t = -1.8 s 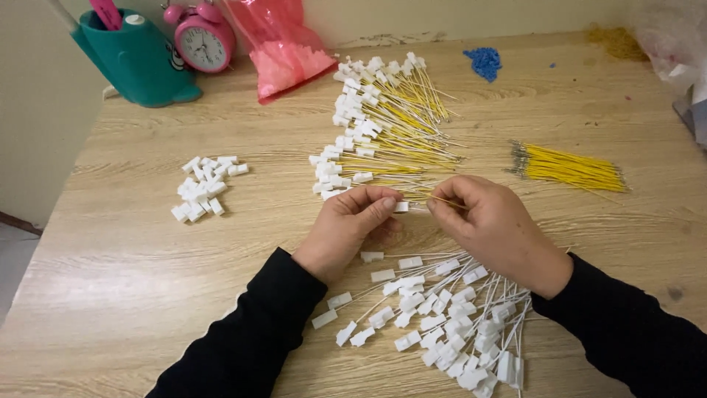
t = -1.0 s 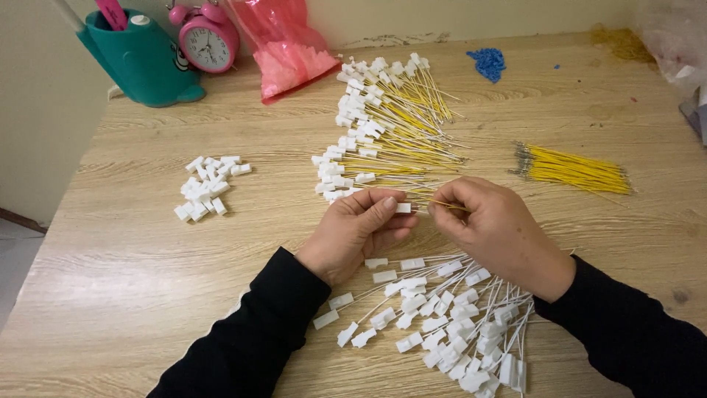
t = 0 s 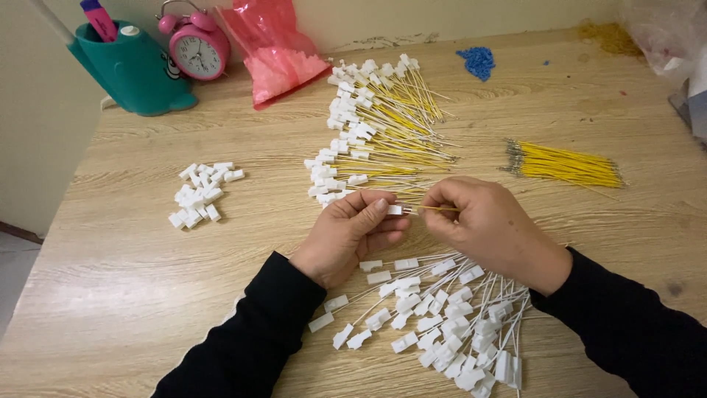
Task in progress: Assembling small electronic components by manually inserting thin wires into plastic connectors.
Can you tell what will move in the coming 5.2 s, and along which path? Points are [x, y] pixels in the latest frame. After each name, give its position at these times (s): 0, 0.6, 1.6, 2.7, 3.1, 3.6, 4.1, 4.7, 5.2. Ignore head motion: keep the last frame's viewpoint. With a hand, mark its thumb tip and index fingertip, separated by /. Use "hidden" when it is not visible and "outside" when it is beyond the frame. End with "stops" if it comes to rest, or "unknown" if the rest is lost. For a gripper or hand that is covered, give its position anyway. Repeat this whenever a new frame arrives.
white connector with white wire: [371, 265] [371, 265] [367, 259] [389, 204] [377, 194] [382, 196] [387, 201] [390, 205] [389, 198]
few thin yellow wires: [441, 208] [429, 209] [384, 249] [413, 200] [414, 189] [430, 194] [429, 197] [420, 203] [416, 199]
left hand: [388, 202]/[397, 200] [392, 206]/[397, 204] [371, 190]/[375, 179] [386, 203]/[391, 191] [370, 191]/[377, 181] [374, 194]/[384, 188] [378, 197]/[388, 191] [381, 200]/[391, 193] [379, 198]/[384, 188]
right hand: [423, 214]/[425, 213] [416, 213]/[419, 213] [382, 260]/[389, 255] [401, 207]/[391, 203] [422, 193]/[412, 194] [424, 196]/[421, 200] [420, 199]/[419, 204] [410, 202]/[412, 207] [415, 212]/[412, 199]

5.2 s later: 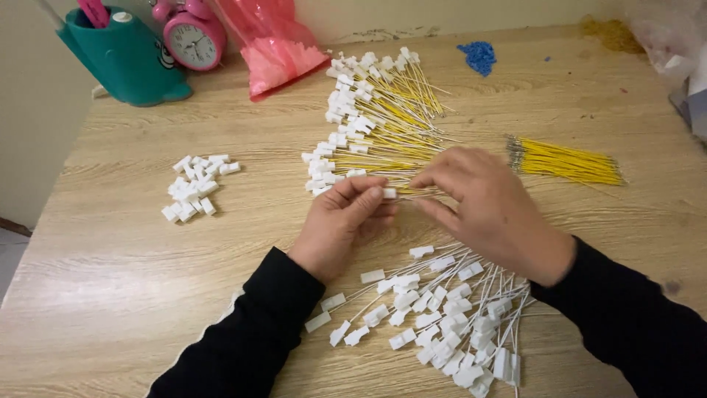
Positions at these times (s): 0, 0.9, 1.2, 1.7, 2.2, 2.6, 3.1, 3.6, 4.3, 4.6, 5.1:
white connector with white wire: [421, 252] [396, 206] [395, 205] [392, 203] [390, 204] [391, 204] [396, 202] [391, 195] [395, 196] [394, 199] [398, 203]
small bunch of yellow wires: hidden hidden hidden hidden [567, 113] [589, 100] [469, 167] [443, 187] [441, 190] [436, 191] [426, 194]
left hand: [378, 193]/[384, 183] [395, 215]/[401, 202] [388, 205]/[393, 197] [384, 205]/[392, 197] [382, 206]/[389, 199] [381, 206]/[390, 198] [387, 201]/[396, 189] [383, 197]/[394, 184] [386, 197]/[394, 186] [386, 199]/[394, 188] [390, 202]/[395, 192]
right hand: [415, 208]/[412, 194] [428, 202]/[421, 204] [508, 141]/[509, 136] [535, 152]/[541, 157] [577, 116]/[582, 128] [588, 102]/[596, 116] [453, 173]/[451, 178] [427, 194]/[427, 200] [424, 199]/[428, 205] [421, 200]/[423, 205] [411, 202]/[417, 203]

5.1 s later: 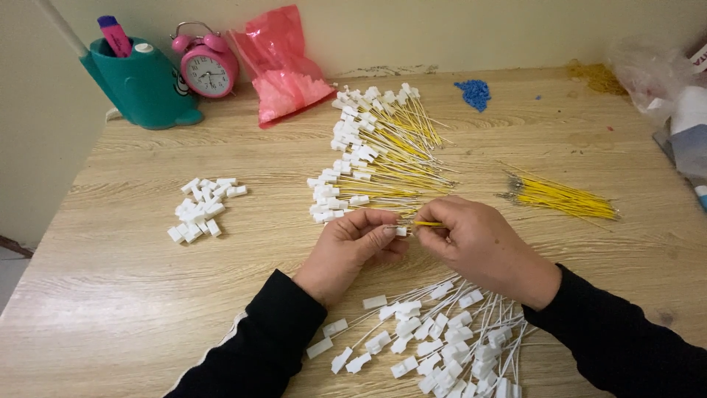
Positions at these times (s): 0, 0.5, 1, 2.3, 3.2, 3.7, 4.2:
white connector with white wire: [374, 302] [374, 302] [374, 302] [394, 223] [385, 226] [387, 221] [385, 217]
small bunch of yellow wires: [429, 223] [422, 219] [390, 284] [409, 212] [418, 213] [431, 206] [434, 212]
left hand: [393, 230]/[398, 220] [392, 227]/[396, 217] [375, 217]/[379, 202] [401, 235]/[402, 216] [382, 212]/[387, 211] [380, 211]/[390, 209] [374, 213]/[383, 205]
right hand: [414, 231]/[419, 232] [414, 225]/[415, 230] [392, 296]/[399, 291] [406, 221]/[407, 231] [406, 218]/[395, 215] [417, 216]/[409, 216] [419, 219]/[416, 226]

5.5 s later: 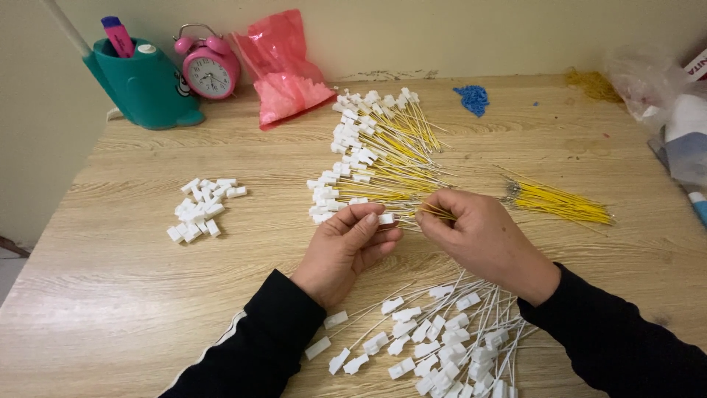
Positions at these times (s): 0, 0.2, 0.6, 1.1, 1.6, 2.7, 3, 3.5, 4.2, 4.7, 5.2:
white connector with white wire: [335, 320] [335, 320] [335, 320] [335, 320] [335, 320] [375, 231] [385, 222] [389, 229] [391, 226] [387, 222] [392, 225]
small bunch of yellow wires: [435, 212] [434, 212] [432, 215] [426, 220] [418, 213] [405, 226] [414, 223] [421, 223] [436, 215] [437, 215] [428, 220]
left hand: [376, 217]/[382, 211] [378, 218]/[385, 210] [380, 221]/[387, 212] [383, 223]/[389, 215] [381, 222]/[385, 210] [354, 199]/[384, 203] [387, 226]/[390, 210] stops
right hand: [417, 213]/[417, 224] [417, 216]/[415, 224] [415, 219]/[410, 227] [411, 223]/[408, 231] [406, 218]/[405, 223] [400, 239]/[404, 235] [409, 231]/[408, 232] [407, 222]/[403, 231] [414, 222]/[412, 222] [418, 218]/[418, 223] [409, 222]/[411, 228]

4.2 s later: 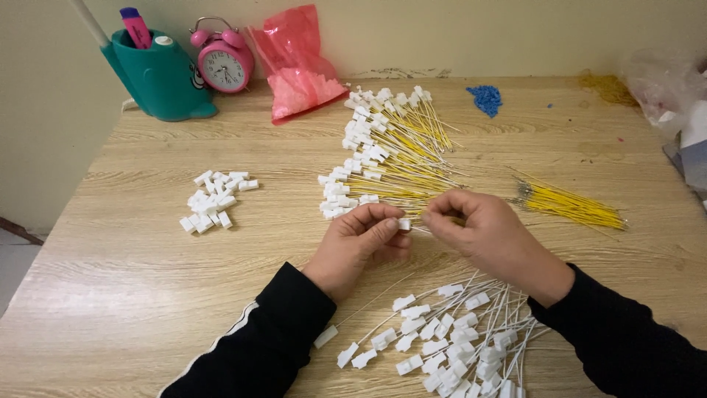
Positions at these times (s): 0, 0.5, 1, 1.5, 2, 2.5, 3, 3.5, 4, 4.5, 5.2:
white connector with white wire: [403, 223] [400, 220] [404, 223] [403, 225] [391, 208] hidden hidden hidden hidden hidden hidden
white connector with white wire: [325, 336] [325, 336] [325, 336] [325, 336] [325, 336] [325, 336] [392, 223] [391, 219] [394, 218] [395, 218] [402, 223]
small bunch of yellow wires: [449, 214] [450, 215] [441, 219] [435, 220] [405, 232] [356, 302] [430, 221] [439, 220] [446, 220] [447, 221] [438, 223]
left hand: [396, 222]/[402, 215] [393, 219]/[399, 210] [396, 224]/[400, 214] [395, 224]/[399, 216] [385, 207]/[387, 204] [381, 206]/[383, 193] [396, 220]/[403, 206] [389, 210]/[394, 203] [385, 209]/[398, 202] [386, 208]/[397, 203] [393, 218]/[401, 212]
right hand: [427, 221]/[425, 221] [431, 216]/[431, 221] [422, 220]/[423, 226] [420, 221]/[419, 229] [398, 238]/[399, 241] [363, 304]/[379, 297] [433, 230]/[444, 237] [426, 223]/[419, 225] [427, 220]/[421, 227] [428, 220]/[426, 229] [422, 222]/[424, 234]

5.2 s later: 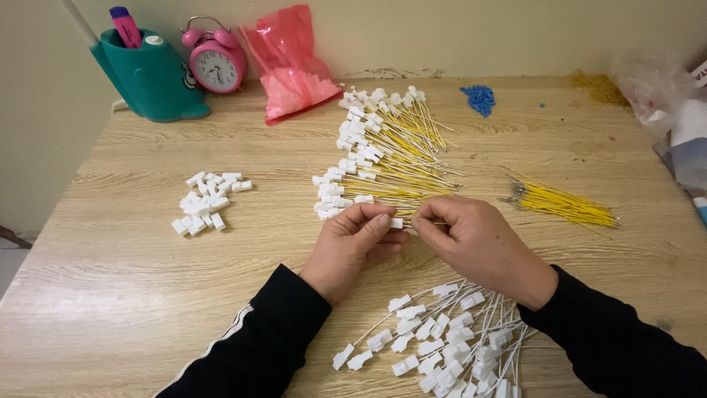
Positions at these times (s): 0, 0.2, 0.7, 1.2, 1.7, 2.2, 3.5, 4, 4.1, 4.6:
large bundle of yellow wires: [563, 203] [563, 203] [563, 203] [556, 195] [562, 199] [557, 203] [627, 167] [623, 166] [623, 165] [571, 169]
left hand: [387, 218]/[395, 212] [389, 221]/[395, 216] [382, 211]/[386, 206] [380, 213]/[387, 205] [378, 213]/[384, 208] [378, 214]/[383, 209] [373, 213]/[380, 206] [373, 216]/[379, 207] [374, 215]/[380, 208] [384, 215]/[389, 213]
right hand: [415, 221]/[418, 233] [414, 222]/[416, 235] [421, 228]/[420, 222] [541, 202]/[547, 175] [540, 218]/[550, 187] [546, 209]/[552, 209] [635, 140]/[623, 148] [622, 137]/[605, 147] [615, 140]/[592, 155] [538, 155]/[533, 162]

